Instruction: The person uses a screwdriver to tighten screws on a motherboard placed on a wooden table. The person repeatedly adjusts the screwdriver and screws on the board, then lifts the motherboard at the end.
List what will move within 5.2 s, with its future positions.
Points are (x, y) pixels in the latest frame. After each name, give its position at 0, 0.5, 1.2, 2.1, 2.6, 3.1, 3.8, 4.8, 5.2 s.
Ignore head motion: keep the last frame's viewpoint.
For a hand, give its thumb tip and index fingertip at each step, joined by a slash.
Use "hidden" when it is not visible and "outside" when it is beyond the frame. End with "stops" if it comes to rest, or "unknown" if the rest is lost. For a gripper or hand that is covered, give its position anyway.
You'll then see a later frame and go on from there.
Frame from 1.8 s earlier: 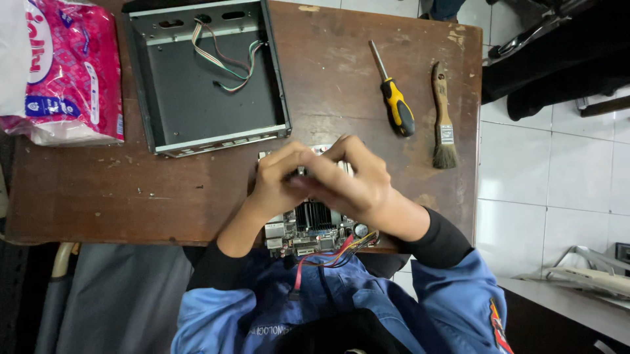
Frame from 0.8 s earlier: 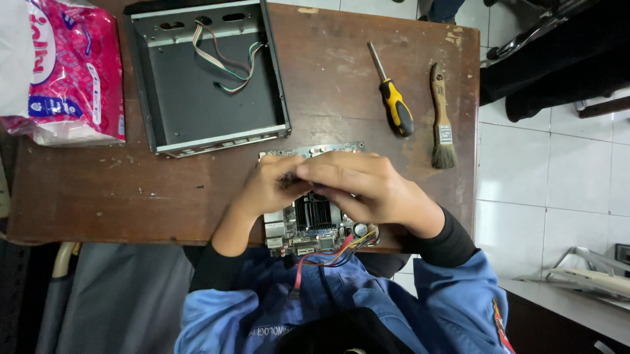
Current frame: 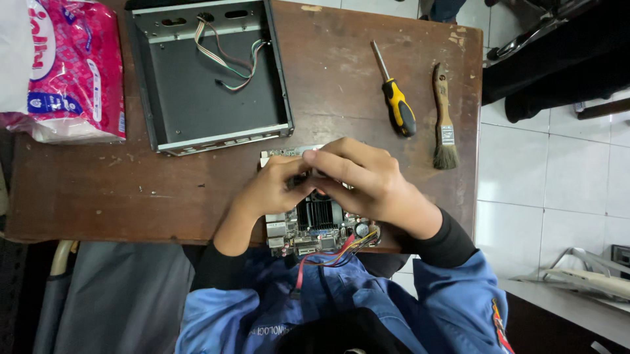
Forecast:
grey and black screwdriver: (315, 172) (431, 152) (473, 144) (345, 144) (318, 169) (320, 175) (324, 182) stops
left hand: (319, 177)/(317, 181) (303, 183)/(316, 168) (306, 188)/(310, 177) (295, 175)/(305, 175) (291, 171)/(302, 166) (316, 185)/(305, 178) (320, 184)/(306, 181) (322, 184)/(317, 179) (324, 188)/(323, 171)
right hand: (314, 177)/(306, 157) (412, 149)/(471, 119) (498, 128)/(566, 110) (339, 139)/(342, 114) (324, 180)/(309, 161) (298, 199)/(287, 172) (324, 195)/(301, 197) (310, 202)/(295, 184) (317, 188)/(311, 171)

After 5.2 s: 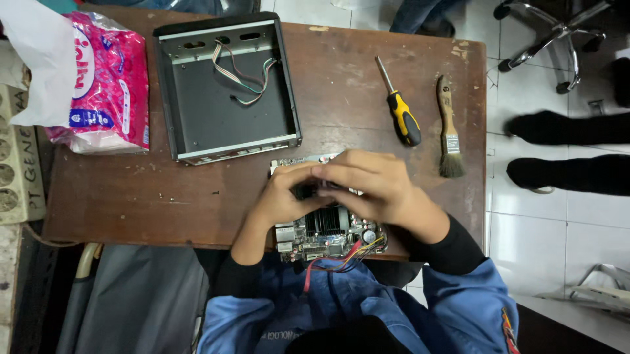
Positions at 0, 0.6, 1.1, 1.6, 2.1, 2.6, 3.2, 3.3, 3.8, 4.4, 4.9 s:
grey and black screwdriver: (326, 183) (311, 187) (326, 179) (324, 179) (446, 138) (453, 141) (247, 175) (229, 178) (285, 149) (404, 158) (402, 162)
left hand: (329, 193)/(329, 177) (327, 200)/(324, 179) (323, 186)/(326, 180) (328, 186)/(333, 175) (316, 183)/(319, 185) (318, 183)/(315, 187) (210, 203)/(208, 191) (218, 202)/(217, 187) (260, 197)/(258, 192) (322, 200)/(324, 201) (320, 201)/(322, 203)
right hand: (321, 190)/(315, 174) (310, 196)/(302, 188) (329, 187)/(323, 168) (326, 191)/(317, 164) (436, 136)/(512, 105) (454, 141)/(531, 106) (241, 188)/(237, 165) (222, 191)/(214, 168) (281, 159)/(284, 133) (401, 163)/(428, 136) (399, 168)/(425, 140)

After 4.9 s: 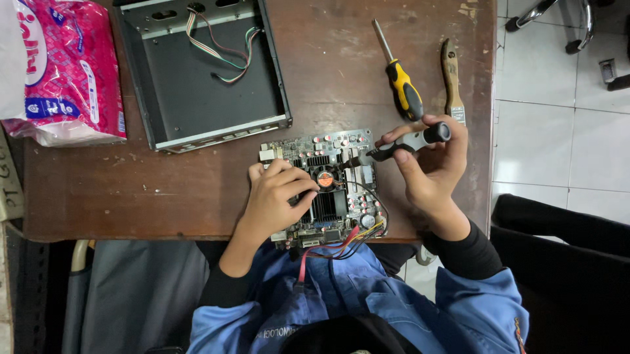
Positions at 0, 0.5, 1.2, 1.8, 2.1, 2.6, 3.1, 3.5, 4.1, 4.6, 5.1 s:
grey and black screwdriver: (402, 145) (383, 177) (388, 183) (377, 183) (376, 185) (370, 188) (322, 199) (317, 197) (323, 196) (326, 186) (312, 194)
left hand: (314, 187)/(316, 189) (313, 192)/(316, 188) (314, 189)/(315, 190) (303, 192)/(312, 194) (303, 192)/(312, 194) (303, 192)/(313, 194) (314, 202)/(318, 183) (328, 198)/(325, 192) (339, 201)/(332, 191) (338, 203)/(333, 178) (322, 198)/(327, 195)
right hand: (399, 151)/(428, 118) (382, 190)/(406, 156) (389, 196)/(415, 164) (376, 196)/(397, 162) (376, 197)/(397, 163) (365, 200)/(385, 167) (327, 212)/(303, 206) (317, 219)/(305, 184) (314, 205)/(319, 185) (322, 196)/(335, 171) (325, 204)/(305, 190)

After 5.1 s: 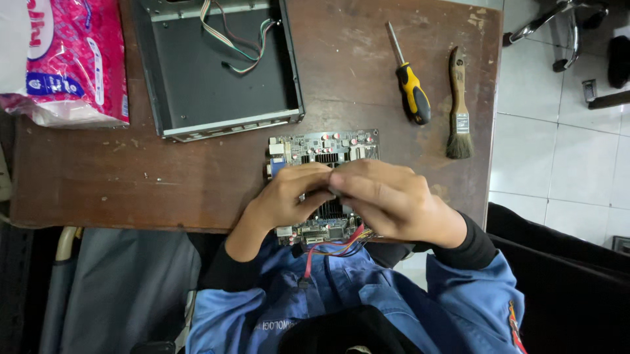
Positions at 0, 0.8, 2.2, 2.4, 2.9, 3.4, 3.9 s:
grey and black screwdriver: (334, 187) hidden (342, 195) (347, 191) (359, 188) (416, 186) (397, 182)
left hand: (336, 193)/(340, 190) (349, 219)/(349, 184) (343, 191)/(337, 183) (342, 193)/(340, 182) (316, 181)/(328, 176) (317, 197)/(323, 192) (320, 198)/(321, 193)
right hand: (346, 197)/(328, 182) (333, 215)/(330, 210) (333, 197)/(345, 182) (348, 214)/(336, 176) (339, 191)/(357, 176) (400, 190)/(462, 167) (380, 183)/(425, 159)

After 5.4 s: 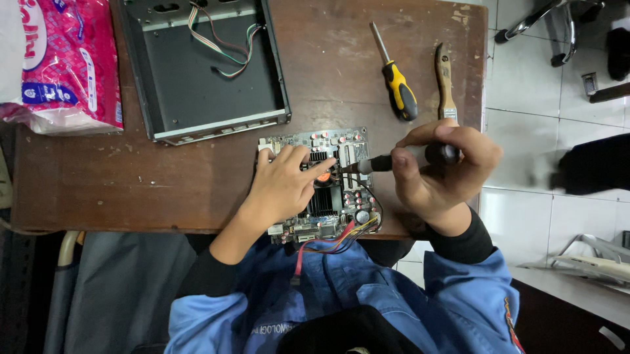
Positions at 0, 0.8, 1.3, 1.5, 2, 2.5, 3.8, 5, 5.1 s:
grey and black screwdriver: (402, 159) (399, 158) (377, 161) (347, 172) (343, 170) (339, 171) hidden (319, 172) (321, 168)
left hand: (307, 180)/(331, 162) (322, 201)/(333, 186) (292, 196)/(306, 186) (285, 198)/(305, 191) (287, 196)/(309, 190) (288, 197)/(307, 191) (322, 192)/(315, 187) (316, 183)/(319, 187) (323, 192)/(322, 183)
right hand: (398, 153)/(442, 134) (395, 154)/(435, 134) (376, 153)/(408, 134) (349, 161)/(357, 147) (346, 159)/(352, 146) (342, 156)/(348, 141) (298, 215)/(292, 193) (318, 186)/(301, 182) (318, 184)/(303, 178)

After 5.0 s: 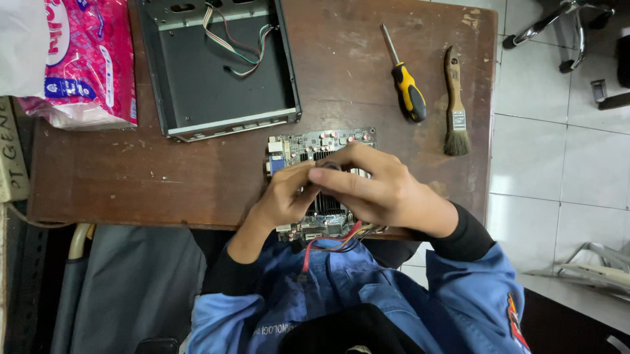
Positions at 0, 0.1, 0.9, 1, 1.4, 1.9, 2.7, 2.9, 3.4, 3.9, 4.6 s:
grey and black screwdriver: (330, 169) (331, 166) hidden hidden hidden (331, 180) (332, 203) (338, 192) (337, 189) (336, 187) hidden
left hand: (325, 182)/(327, 186) (332, 190)/(330, 181) (329, 189)/(326, 186) (326, 189)/(324, 186) (319, 187)/(320, 187) (332, 180)/(329, 176) (335, 189)/(331, 185) (340, 192)/(335, 171) (330, 191)/(325, 183) (344, 197)/(331, 180) (333, 192)/(326, 183)
right hand: (328, 184)/(312, 178) (328, 182)/(314, 174) (320, 200)/(311, 194) (324, 199)/(316, 187) (328, 192)/(308, 180) (337, 186)/(315, 158) (336, 204)/(318, 193) (332, 191)/(333, 176) (338, 205)/(312, 191) (324, 208)/(329, 168) (325, 216)/(310, 182)

